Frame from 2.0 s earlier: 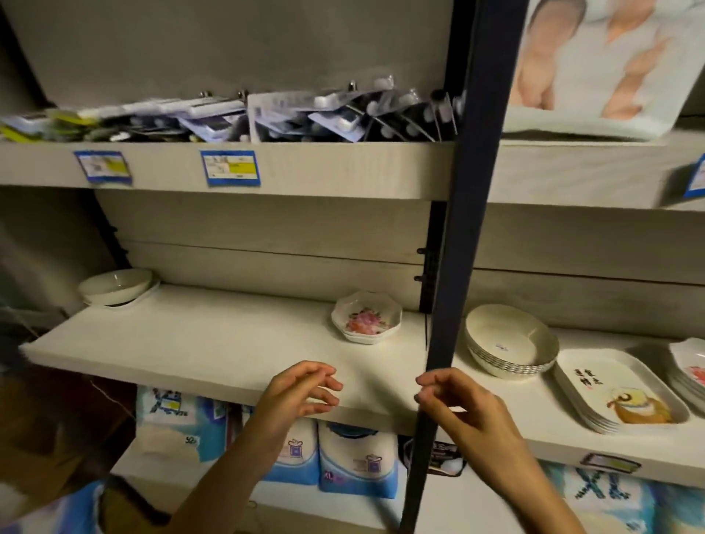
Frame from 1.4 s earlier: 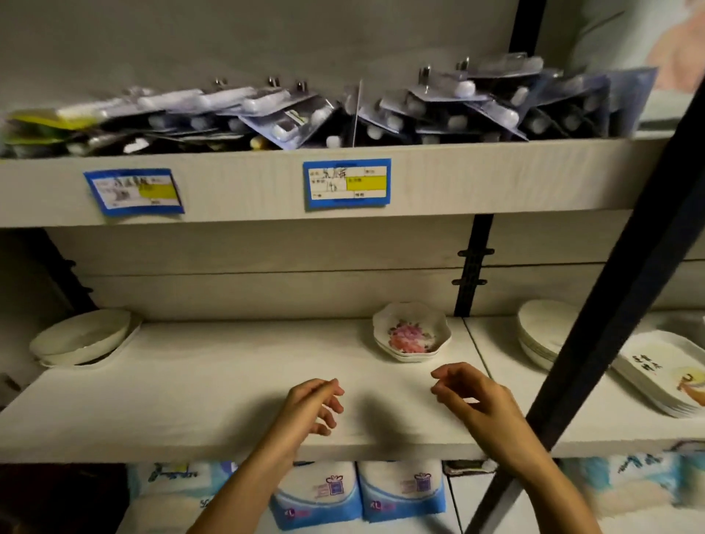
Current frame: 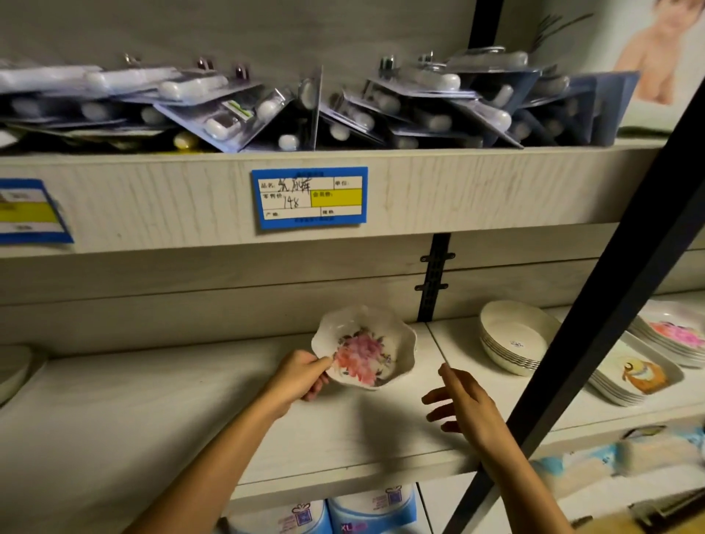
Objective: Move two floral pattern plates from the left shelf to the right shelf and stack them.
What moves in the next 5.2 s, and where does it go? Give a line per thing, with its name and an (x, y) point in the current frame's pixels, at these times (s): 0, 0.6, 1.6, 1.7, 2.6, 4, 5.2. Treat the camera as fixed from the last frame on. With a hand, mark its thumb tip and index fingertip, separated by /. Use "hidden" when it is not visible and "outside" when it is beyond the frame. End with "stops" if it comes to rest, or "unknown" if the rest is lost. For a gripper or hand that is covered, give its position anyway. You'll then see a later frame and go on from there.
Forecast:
scalloped floral plate: (365, 348) (406, 439) (407, 437) (408, 439) (650, 482) (680, 325) hidden
scalloped floral plate: (376, 351) (376, 351) (286, 379) (271, 396) outside outside outside
left hand: (329, 361)/(327, 381) (324, 366)/(321, 407) (247, 409)/(261, 394) (224, 435)/(244, 415) outside outside outside
right hand: (441, 365)/(433, 369) (461, 439)/(454, 429) (469, 442)/(460, 448) (474, 446)/(465, 451) outside outside outside

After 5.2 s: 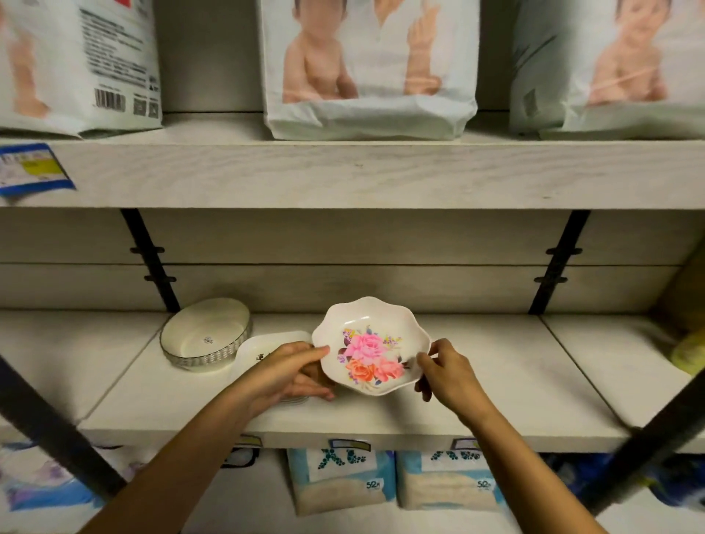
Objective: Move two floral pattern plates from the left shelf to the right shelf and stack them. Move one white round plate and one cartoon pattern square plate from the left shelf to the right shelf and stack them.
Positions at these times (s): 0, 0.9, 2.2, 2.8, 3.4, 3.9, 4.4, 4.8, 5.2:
scalloped floral plate: (371, 346) (377, 340) (386, 340) stops
left hand: (332, 352)/(332, 359) (275, 338)/(278, 352) outside outside outside outside outside outside outside
right hand: (421, 356)/(422, 359) (416, 337)/(422, 326) outside outside outside outside outside outside outside

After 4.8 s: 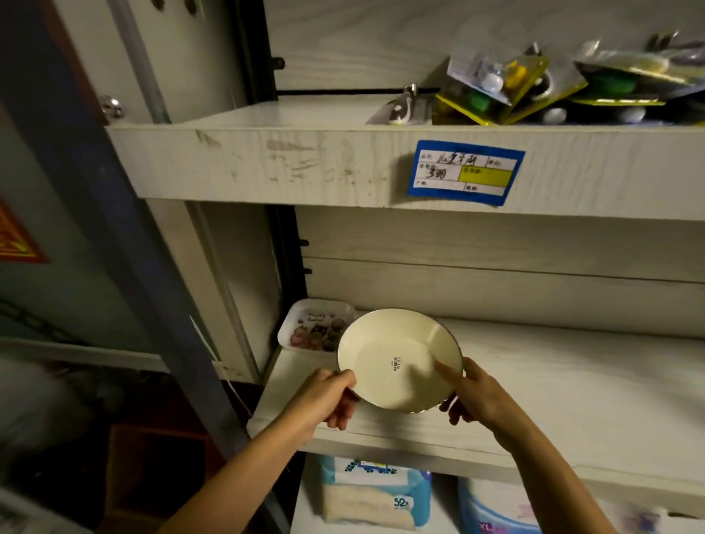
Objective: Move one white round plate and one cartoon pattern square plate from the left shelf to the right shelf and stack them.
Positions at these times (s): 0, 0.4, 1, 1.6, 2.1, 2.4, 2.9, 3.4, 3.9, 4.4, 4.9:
white round plate: (400, 360) (433, 362) (485, 358) (636, 399) outside outside outside outside outside outside outside
square cartoon owl plate: (315, 327) (315, 327) (324, 330) (444, 358) (678, 440) outside outside outside outside outside outside
left hand: (353, 383)/(357, 399) (319, 339)/(321, 350) (326, 345)/(321, 340) (476, 415)/(437, 373) outside outside outside outside outside outside outside
right hand: (437, 360)/(438, 367) (484, 378)/(471, 382) (541, 382)/(526, 383) outside outside outside outside outside outside outside outside

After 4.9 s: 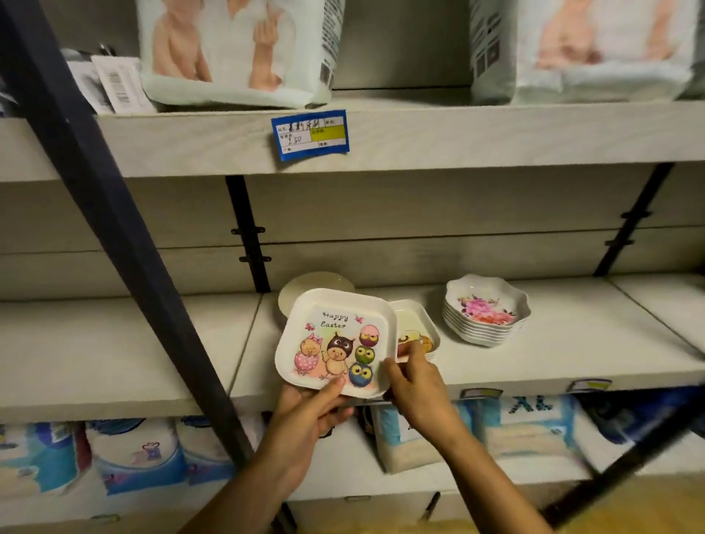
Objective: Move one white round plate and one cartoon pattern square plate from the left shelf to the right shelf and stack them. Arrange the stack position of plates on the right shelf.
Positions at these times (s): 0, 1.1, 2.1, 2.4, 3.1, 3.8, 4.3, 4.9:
scalloped floral plate: (487, 302) (487, 302) (487, 302) (487, 302) (487, 302) (487, 302) (485, 302) (473, 279)
square cartoon owl plate: (337, 342) (412, 324) (406, 328) (410, 323) stops
stack of scalloped floral plates: (485, 312) (485, 312) (485, 312) (485, 312) (485, 312) (485, 312) (481, 312) (470, 290)
left hand: (347, 383)/(338, 359) (345, 362)/(348, 362) (304, 388)/(321, 387) (329, 378)/(336, 378) (342, 412)/(358, 401) (400, 324)/(397, 327) (477, 308)/(471, 310) (452, 296)/(454, 289)
right hand: (384, 355)/(388, 358) (441, 322)/(445, 326) (439, 323)/(443, 323) (448, 337)/(451, 333) (418, 408)/(402, 398) (557, 323)/(548, 334) (519, 307)/(514, 311) (509, 290)/(499, 287)

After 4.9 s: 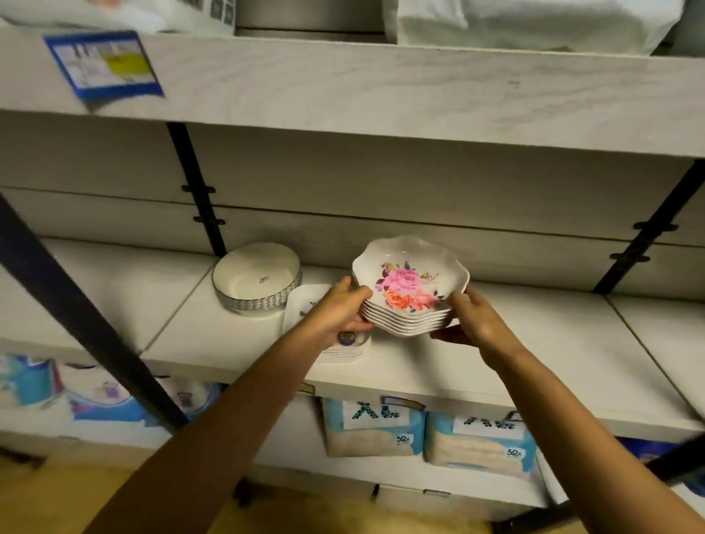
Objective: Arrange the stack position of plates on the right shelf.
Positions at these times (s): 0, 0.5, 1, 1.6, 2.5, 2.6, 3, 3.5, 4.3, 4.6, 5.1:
scalloped floral plate: (410, 276) (200, 294) (197, 326) (234, 322) (259, 324) stops
square cartoon owl plate: (321, 316) (321, 316) (321, 316) (321, 316) (321, 316) (321, 316) (321, 316) (321, 316) (379, 312) (442, 327) (529, 346)
stack of scalloped floral plates: (410, 287) (200, 305) (197, 337) (234, 333) (258, 334) stops
stack of square cartoon plates: (325, 327) (325, 327) (325, 327) (325, 327) (325, 327) (325, 327) (325, 327) (325, 327) (378, 321) (442, 336) (527, 356)
left hand: (371, 292)/(376, 285) (155, 315)/(167, 301) (162, 353)/(171, 345) (196, 344)/(208, 334) (218, 331)/(231, 324) (218, 329)/(230, 324) (214, 312)/(213, 304) (338, 326)/(335, 321) (352, 341)/(354, 326) (409, 352)/(416, 335) (494, 372)/(493, 356)
right hand: (443, 296)/(441, 290) (221, 307)/(246, 304) (226, 329)/(241, 333) (265, 332)/(278, 342) (265, 338)/(299, 350) (275, 343)/(301, 351) (302, 343)/(318, 349) (417, 311)/(419, 311) (415, 330)/(414, 321) (477, 353)/(477, 344) (566, 373)/(561, 367)

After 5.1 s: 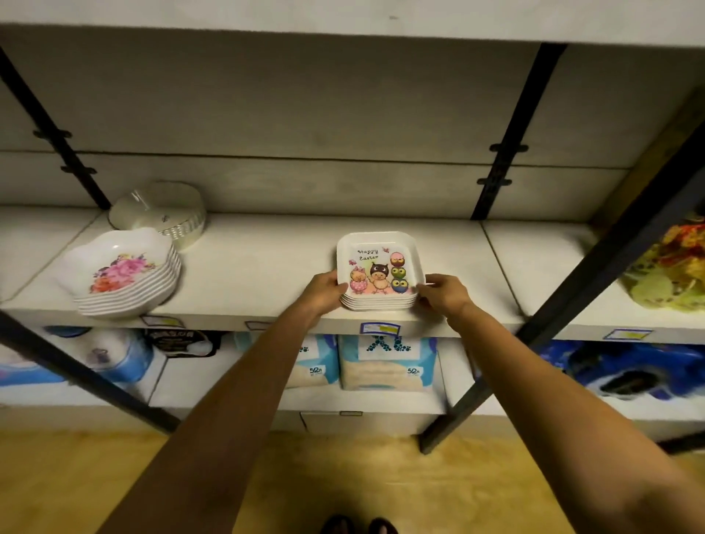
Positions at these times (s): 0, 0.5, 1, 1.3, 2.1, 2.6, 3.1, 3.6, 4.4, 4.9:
scalloped floral plate: (117, 265) (117, 265) (117, 265) (117, 265) (117, 265) (117, 265) (117, 265) (117, 265) (117, 265) (132, 255)
white round plate: (157, 209) (157, 209) (157, 209) (157, 209) (159, 210) (191, 211) (274, 219) (276, 249) (272, 257) (272, 257)
stack of white round plates: (160, 217) (160, 217) (160, 217) (160, 217) (161, 216) (192, 219) (275, 228) (277, 258) (273, 266) (273, 266)
left hand: (347, 291)/(353, 278) (350, 284)/(356, 273) (284, 253)/(292, 253) (149, 215)/(162, 214) (120, 222)/(117, 229) (148, 216)/(151, 224) (234, 222)/(237, 228) (225, 259)/(225, 267) (54, 252)/(48, 254) (85, 261)/(107, 263)
right hand: (412, 287)/(417, 283) (417, 286)/(417, 285) (377, 259)/(368, 253) (273, 247)/(266, 242) (180, 224)/(189, 224) (216, 225)/(220, 224) (303, 240)/(301, 235) (307, 268)/(315, 266) (163, 267)/(184, 263) (147, 267)/(161, 266)

